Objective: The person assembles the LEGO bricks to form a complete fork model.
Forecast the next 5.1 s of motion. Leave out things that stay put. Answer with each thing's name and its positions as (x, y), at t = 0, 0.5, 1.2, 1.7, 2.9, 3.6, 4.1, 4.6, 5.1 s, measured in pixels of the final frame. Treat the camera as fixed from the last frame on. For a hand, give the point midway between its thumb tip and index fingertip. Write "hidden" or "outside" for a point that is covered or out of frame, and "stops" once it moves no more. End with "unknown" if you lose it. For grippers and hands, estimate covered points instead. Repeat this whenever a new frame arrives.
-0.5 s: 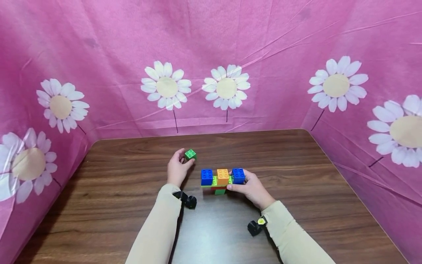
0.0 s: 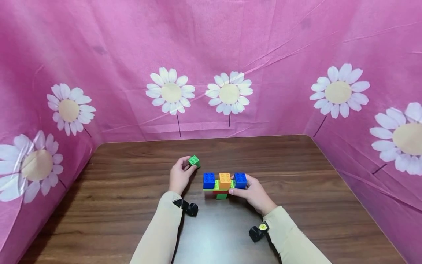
small green LEGO brick: (194, 161) (200, 173) (206, 185) (211, 189) (222, 199) stops
multicolored LEGO fork assembly: (224, 186) (224, 185) (230, 177) (233, 174) (228, 177) (223, 182) stops
left hand: (196, 162) (203, 175) (209, 186) (214, 190) (214, 180) (208, 184) (210, 184) stops
right hand: (233, 186) (235, 185) (241, 178) (245, 174) (240, 176) (234, 181) stops

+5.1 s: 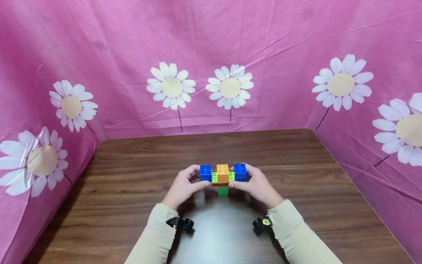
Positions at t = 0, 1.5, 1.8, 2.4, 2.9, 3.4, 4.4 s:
small green LEGO brick: (223, 194) (222, 201) (221, 206) (220, 207) stops
left hand: (213, 179) (205, 171) (206, 171) (205, 174) (206, 178) stops
right hand: (234, 178) (243, 170) (243, 170) (240, 172) (239, 176) (239, 179) (240, 180)

